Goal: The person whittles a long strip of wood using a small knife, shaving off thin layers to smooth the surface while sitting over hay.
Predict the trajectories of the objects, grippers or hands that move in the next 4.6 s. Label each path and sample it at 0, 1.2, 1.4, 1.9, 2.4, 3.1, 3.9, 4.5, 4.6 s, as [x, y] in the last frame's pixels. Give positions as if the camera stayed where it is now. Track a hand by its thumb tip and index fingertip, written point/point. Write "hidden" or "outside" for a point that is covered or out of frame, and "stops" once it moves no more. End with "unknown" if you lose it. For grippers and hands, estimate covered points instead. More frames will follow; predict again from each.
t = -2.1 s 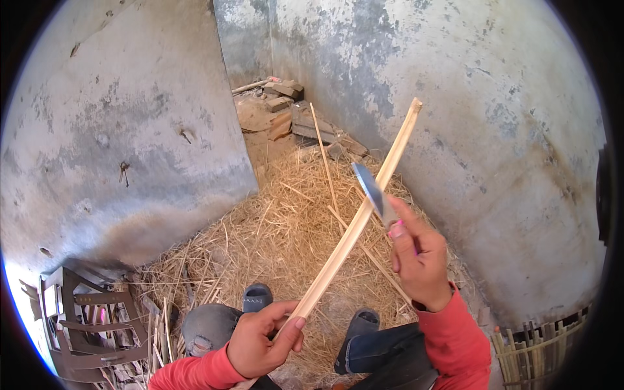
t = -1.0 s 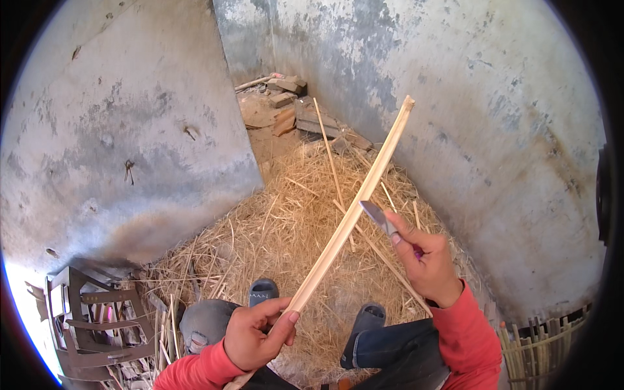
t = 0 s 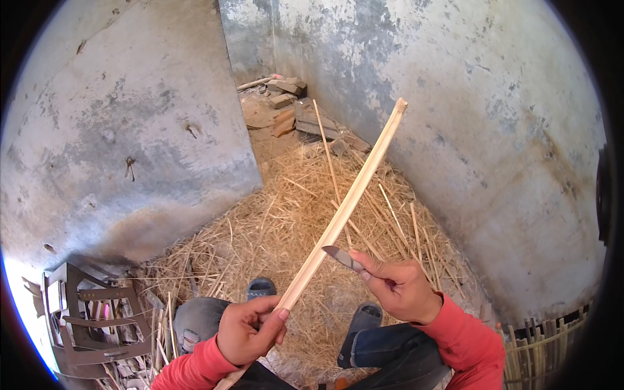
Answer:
long pale wood strip: [325, 245] [356, 262] [346, 258] [320, 249] [316, 253] [327, 251] [314, 258] stops
small knife with pink handle: [358, 266] [382, 254] [374, 263] [372, 278] [370, 272] [371, 282] [368, 279] [365, 288] [365, 288]
left hand: [285, 314]/[293, 303] [322, 326]/[325, 317] [324, 320]/[326, 306] [300, 313]/[299, 282] [300, 311]/[301, 280] [304, 314]/[304, 281] [293, 315]/[295, 286] [285, 318]/[291, 288] [285, 319]/[291, 288]
right hand: [371, 271]/[361, 245] [361, 267]/[360, 268] [365, 271]/[355, 264] [364, 285]/[371, 285] [366, 286]/[363, 252] [363, 288]/[384, 304] [361, 276]/[383, 294] [355, 295]/[380, 308] [355, 296]/[381, 308]

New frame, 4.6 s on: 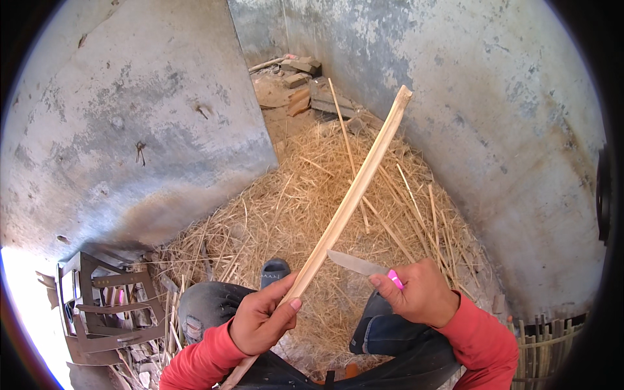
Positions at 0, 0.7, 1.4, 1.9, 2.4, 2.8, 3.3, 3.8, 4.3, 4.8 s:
long pale wood strip: [331, 237] [331, 238] [358, 245] [386, 255] [388, 268] [371, 263] [370, 260] [367, 263] [360, 268] [377, 266]
small knife with pink handle: [382, 273] [381, 273] [421, 231] [461, 204] [469, 203] [466, 189] [459, 186] [452, 186] [410, 218] [463, 180]
left hand: [298, 304]/[305, 271] [295, 307]/[303, 277] [317, 311]/[324, 280] [325, 328]/[335, 295] [323, 337]/[336, 326] [321, 329]/[332, 315] [320, 328]/[327, 298] [312, 329]/[322, 304] [310, 331]/[323, 305] [317, 334]/[332, 309]
right hand: [372, 281]/[398, 295] [377, 269]/[397, 286] [386, 245]/[383, 241] [430, 210]/[425, 224] [451, 202]/[446, 214] [469, 194]/[457, 192] [459, 193]/[461, 169] [451, 197]/[454, 168] [415, 232]/[411, 202] [459, 189]/[465, 160]

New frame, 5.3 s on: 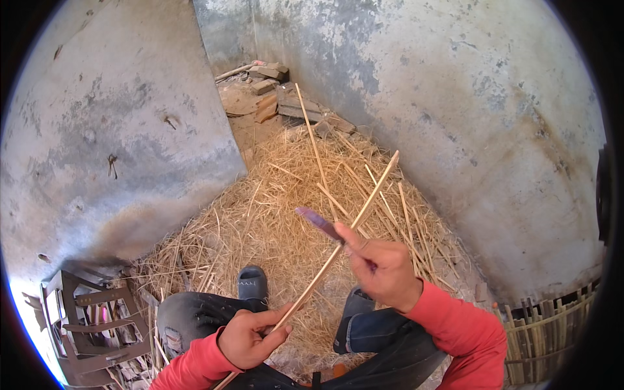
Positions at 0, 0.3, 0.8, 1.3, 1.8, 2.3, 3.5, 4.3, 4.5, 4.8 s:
long pale wood strip: [325, 268] [331, 264] [326, 266] [318, 264] [318, 263] [353, 260] [347, 242] [333, 235] [342, 237] [365, 250]
small knife with pink handle: [340, 239] [398, 178] [383, 194] [322, 263] [317, 268] [395, 196] [312, 277] [337, 247] [308, 275] [437, 170]
left hand: [287, 330]/[295, 304] [288, 332]/[297, 305] [285, 333]/[295, 309] [286, 327]/[296, 302] [289, 325]/[299, 300] [300, 339]/[313, 322] [284, 334]/[291, 300] [282, 331]/[293, 298] [286, 333]/[298, 298] [290, 345]/[305, 312]
right hand: [354, 248]/[344, 222] [399, 197]/[399, 168] [386, 205]/[385, 177] [344, 266]/[331, 237] [333, 278]/[321, 251] [384, 212]/[399, 172] [340, 282]/[324, 260] [347, 267]/[337, 239] [335, 287]/[322, 265] [429, 184]/[435, 158]

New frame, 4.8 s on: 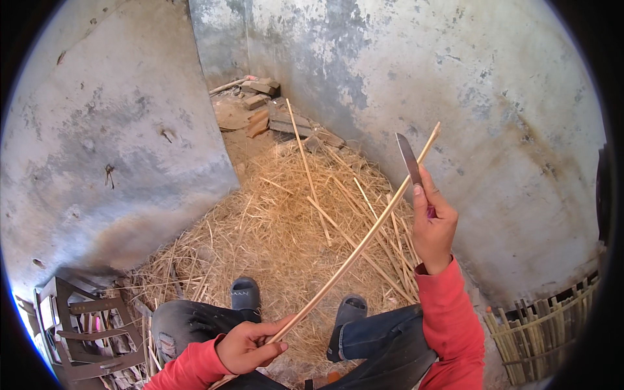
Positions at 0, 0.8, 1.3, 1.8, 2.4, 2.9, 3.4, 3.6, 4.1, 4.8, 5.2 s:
long pale wood strip: [352, 257] [334, 249] [332, 257] [330, 253] [319, 263] [319, 263] [327, 268] [316, 266] stops
small knife with pink handle: [417, 181] [390, 196] [360, 216] [367, 205] [332, 244] [354, 216] [393, 191] [319, 263] [331, 244] [345, 224] [345, 219]
left hand: [283, 348]/[296, 317] [278, 334]/[295, 315] [282, 333]/[298, 327] [268, 323]/[274, 352] [268, 314]/[255, 345] [267, 316]/[252, 345] [268, 318]/[253, 347] [267, 313]/[254, 343] [267, 314]/[256, 344] [269, 312]/[259, 342] [270, 312]/[261, 343]
right hand: [410, 194]/[415, 170] [393, 214]/[396, 189] [370, 227]/[368, 200] [372, 220]/[372, 193] [342, 254]/[332, 234] [366, 225]/[363, 202] [388, 206]/[388, 183] [334, 271]/[324, 251] [343, 254]/[336, 228] [343, 250]/[340, 227] [348, 246]/[346, 211]

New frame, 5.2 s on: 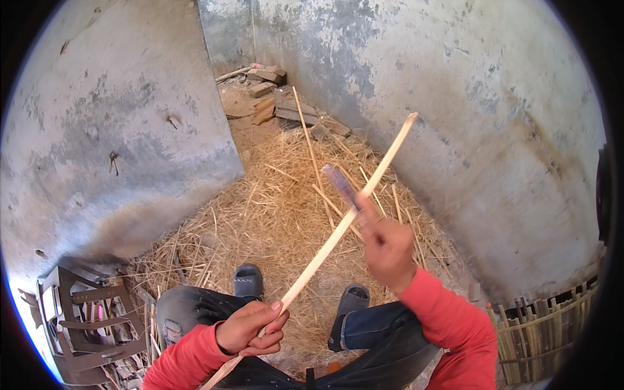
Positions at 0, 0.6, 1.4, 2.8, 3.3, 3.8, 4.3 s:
long pale wood strip: [325, 252] [324, 243] [331, 237] [351, 255] [323, 258] [309, 267] [307, 274]
small knife with pink handle: [355, 205] [306, 265] [316, 260] [415, 190] [341, 246] [336, 258] [359, 224]
left hand: [276, 298]/[266, 330] [273, 294]/[267, 328] [291, 305]/[298, 315] [304, 336]/[303, 302] [300, 317]/[303, 285] [289, 311]/[289, 281] [285, 317]/[287, 294]
right hand: [357, 232]/[356, 196] [323, 274]/[315, 242] [312, 279]/[308, 238] [393, 201]/[411, 172] [333, 260]/[347, 217] [329, 270]/[346, 274] [348, 242]/[365, 250]

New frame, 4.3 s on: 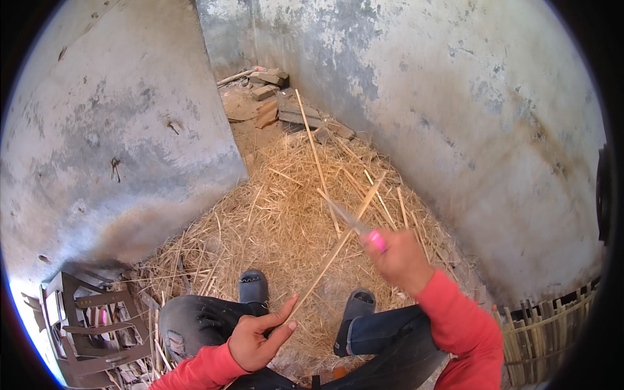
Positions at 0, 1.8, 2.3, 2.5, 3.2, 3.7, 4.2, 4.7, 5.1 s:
long pale wood strip: [314, 283] [321, 275] [318, 286] [319, 286] [316, 276] [328, 286] [378, 274] [348, 249] [323, 256]
small knife with pink handle: [367, 232] [422, 188] [403, 192] [401, 195] [354, 227] [396, 212] [474, 184] [388, 206] [315, 275]
left hand: [292, 327]/[294, 303] [282, 330]/[293, 303] [293, 333]/[294, 305] [294, 331]/[294, 303] [293, 327]/[293, 298] [300, 336]/[304, 307] [286, 360]/[299, 329] [280, 341]/[288, 311] [286, 329]/[292, 297]
right hand: [355, 251]/[372, 258] [398, 195]/[409, 217] [408, 196]/[402, 209] [400, 201]/[402, 223] [353, 235]/[363, 249] [369, 226]/[374, 232] [460, 175]/[455, 184] [392, 209]/[397, 228] [318, 278]/[334, 282]

